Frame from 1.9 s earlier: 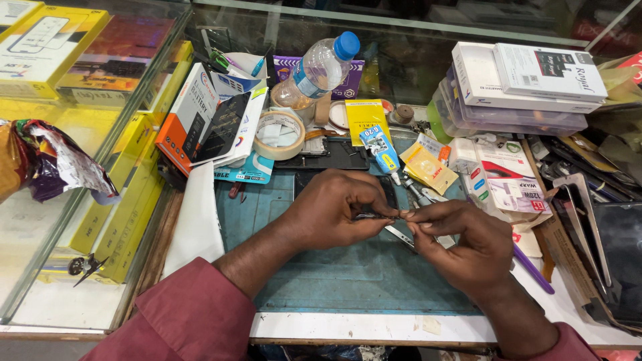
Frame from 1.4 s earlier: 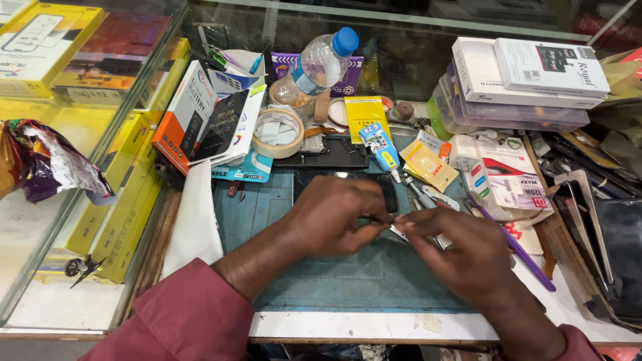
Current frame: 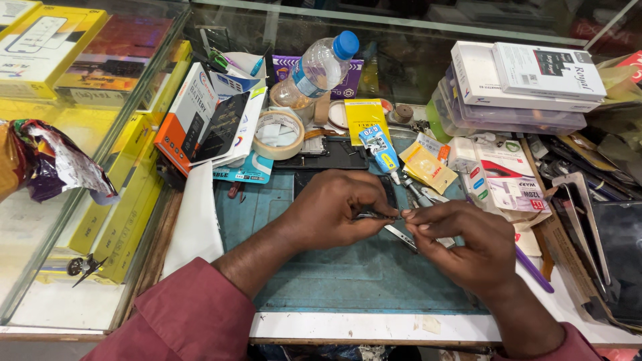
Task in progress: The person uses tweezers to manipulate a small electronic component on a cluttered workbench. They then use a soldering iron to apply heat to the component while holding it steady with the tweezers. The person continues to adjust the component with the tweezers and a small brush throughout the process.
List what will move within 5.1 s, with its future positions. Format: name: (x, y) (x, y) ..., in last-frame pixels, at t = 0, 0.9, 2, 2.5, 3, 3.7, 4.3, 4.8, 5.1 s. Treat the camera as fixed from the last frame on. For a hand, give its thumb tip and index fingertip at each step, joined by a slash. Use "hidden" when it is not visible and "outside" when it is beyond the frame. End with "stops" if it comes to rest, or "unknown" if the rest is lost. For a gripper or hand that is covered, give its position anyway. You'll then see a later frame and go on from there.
left hand: (382, 226)/(388, 213) (385, 220)/(394, 211) (385, 227)/(388, 214) (382, 217)/(373, 205) (383, 206)/(377, 206) (382, 212)/(374, 210) (375, 217)/(370, 208) (378, 205)/(371, 208) (380, 210)/(373, 212)
right hand: (411, 231)/(427, 231) (425, 223)/(442, 223) (404, 227)/(404, 215) (402, 227)/(392, 217) (412, 218)/(403, 203) (406, 225)/(397, 213) (394, 238)/(390, 234) (411, 222)/(412, 216) (405, 225)/(406, 218)

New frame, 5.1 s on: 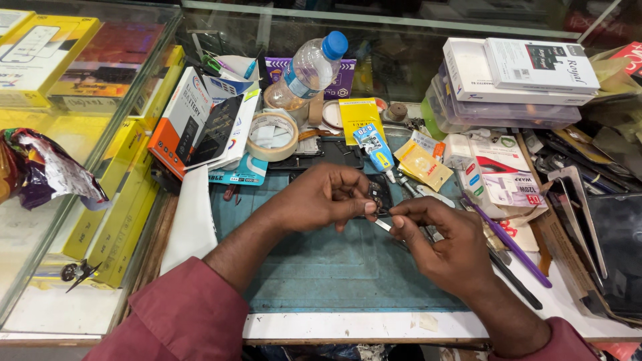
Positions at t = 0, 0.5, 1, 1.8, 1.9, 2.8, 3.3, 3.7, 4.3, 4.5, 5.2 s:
small circuit board: (379, 208) (379, 208) (379, 218) (388, 227) (376, 208) (388, 209) (391, 213) (386, 210) (388, 211) stops
left hand: (373, 207)/(365, 209) (374, 210)/(368, 211) (368, 229)/(364, 220) (380, 241)/(371, 230) (374, 222)/(369, 214) (377, 212)/(384, 202) (380, 218)/(390, 206) (381, 214)/(387, 204) (376, 209)/(379, 201) (378, 214)/(382, 204) (379, 219)/(384, 207)
right hand: (398, 221)/(398, 214) (398, 221)/(398, 213) (390, 232)/(387, 225) (403, 246)/(401, 240) (410, 236)/(406, 231) (406, 221)/(403, 209) (406, 220)/(406, 206) (408, 218)/(407, 207) (408, 219)/(406, 206) (409, 220)/(407, 209) (406, 224)/(407, 212)

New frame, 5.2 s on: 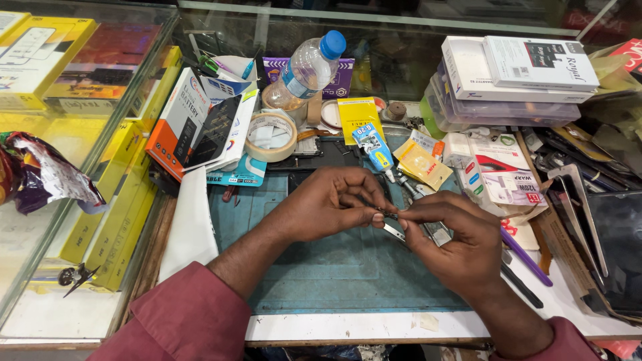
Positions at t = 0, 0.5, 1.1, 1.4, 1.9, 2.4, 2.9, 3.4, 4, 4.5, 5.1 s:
small circuit board: (390, 214) (392, 208) (390, 208) (391, 207) (394, 211) (395, 203) (394, 206) (394, 208) (398, 209) (380, 193) (389, 203)
left hand: (378, 219)/(383, 207) (379, 210)/(379, 201) (377, 205)/(380, 198) (379, 209)/(380, 200) (379, 212)/(381, 206) (380, 199)/(374, 194) (378, 204)/(383, 197) (380, 208)/(383, 203) (385, 211)/(387, 206) (370, 194)/(383, 178) (370, 211)/(379, 198)
right hand: (406, 224)/(406, 212) (404, 222)/(405, 212) (410, 221)/(412, 210) (407, 220)/(408, 211) (402, 221)/(405, 212) (419, 215)/(422, 206) (407, 218)/(413, 208) (403, 218)/(408, 208) (404, 213)/(405, 210) (416, 210)/(419, 190) (381, 256)/(383, 249)

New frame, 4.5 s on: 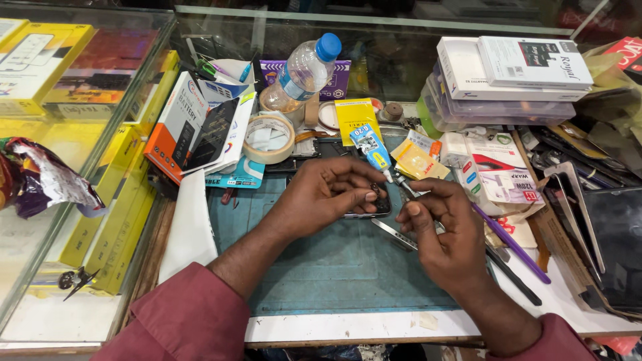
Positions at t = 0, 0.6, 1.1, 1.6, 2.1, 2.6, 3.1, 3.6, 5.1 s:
small circuit board: (375, 193) (375, 203) (371, 212) (341, 246) stops
left hand: (368, 195)/(379, 178) (367, 211)/(376, 198) (362, 219)/(374, 209) (371, 243)/(376, 221) outside/(410, 221) (380, 294)/(386, 207) (359, 227)/(358, 167) (367, 161)/(361, 133) (341, 198)/(344, 179)
right hand: (413, 209)/(416, 189) (379, 255)/(381, 248) (384, 255)/(382, 248) (400, 244)/(396, 236) (460, 203)/(471, 198) (443, 213)/(450, 203) (452, 219)/(453, 208) (450, 232)/(456, 223) (441, 221)/(444, 215)

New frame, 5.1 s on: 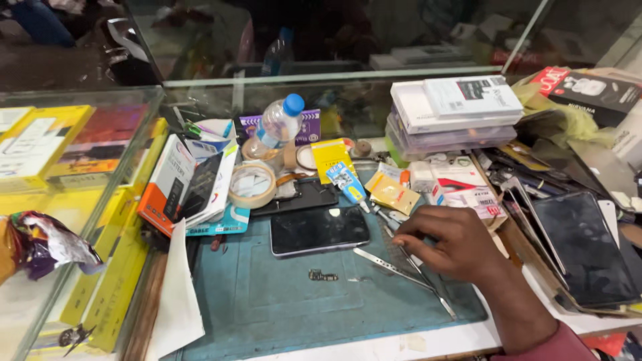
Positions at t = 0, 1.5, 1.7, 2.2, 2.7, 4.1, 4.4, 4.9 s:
left hand: (301, 233)/(302, 217) (305, 207)/(297, 208) (306, 210)/(300, 210) (311, 236)/(307, 230) (306, 282)/(309, 263) (317, 284)/(322, 275) (316, 288)/(324, 277) (315, 285)/(316, 276)
right hand: (399, 242)/(402, 236) (587, 233)/(603, 239) (585, 231)/(595, 235) (550, 190)/(556, 193) (362, 271)/(359, 265) (360, 259)/(341, 248) (364, 264)/(340, 252) (350, 273)/(348, 268)

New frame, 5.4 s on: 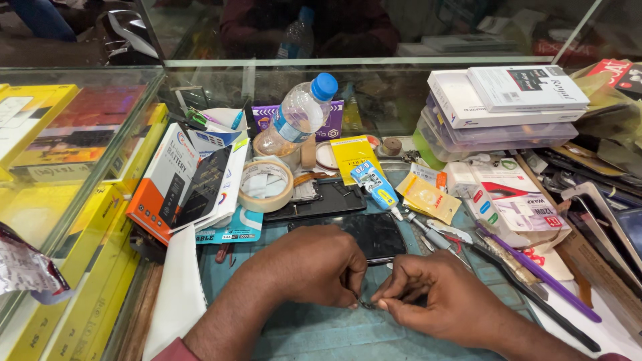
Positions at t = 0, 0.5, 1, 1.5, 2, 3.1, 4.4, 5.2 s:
gray precision screwdriver: (434, 237) (434, 237) (434, 237) (434, 237) (434, 237) (434, 237) (432, 233) (397, 256)
thin metal blade: (373, 303) (379, 301) (384, 299) (390, 296) hidden hidden hidden hidden
left hand: (347, 308)/(346, 295) (346, 312)/(343, 298) (346, 313)/(342, 298) (349, 313)/(347, 296) (338, 305)/(354, 288) (346, 305)/(336, 285) (353, 275)/(350, 268) (347, 312)/(348, 297)
right hand: (385, 308)/(394, 305) (381, 307)/(389, 303) (381, 312)/(381, 300) (387, 307)/(389, 299) (393, 299)/(381, 286) (405, 302)/(392, 292) (424, 244)/(433, 223) (392, 283)/(393, 225)

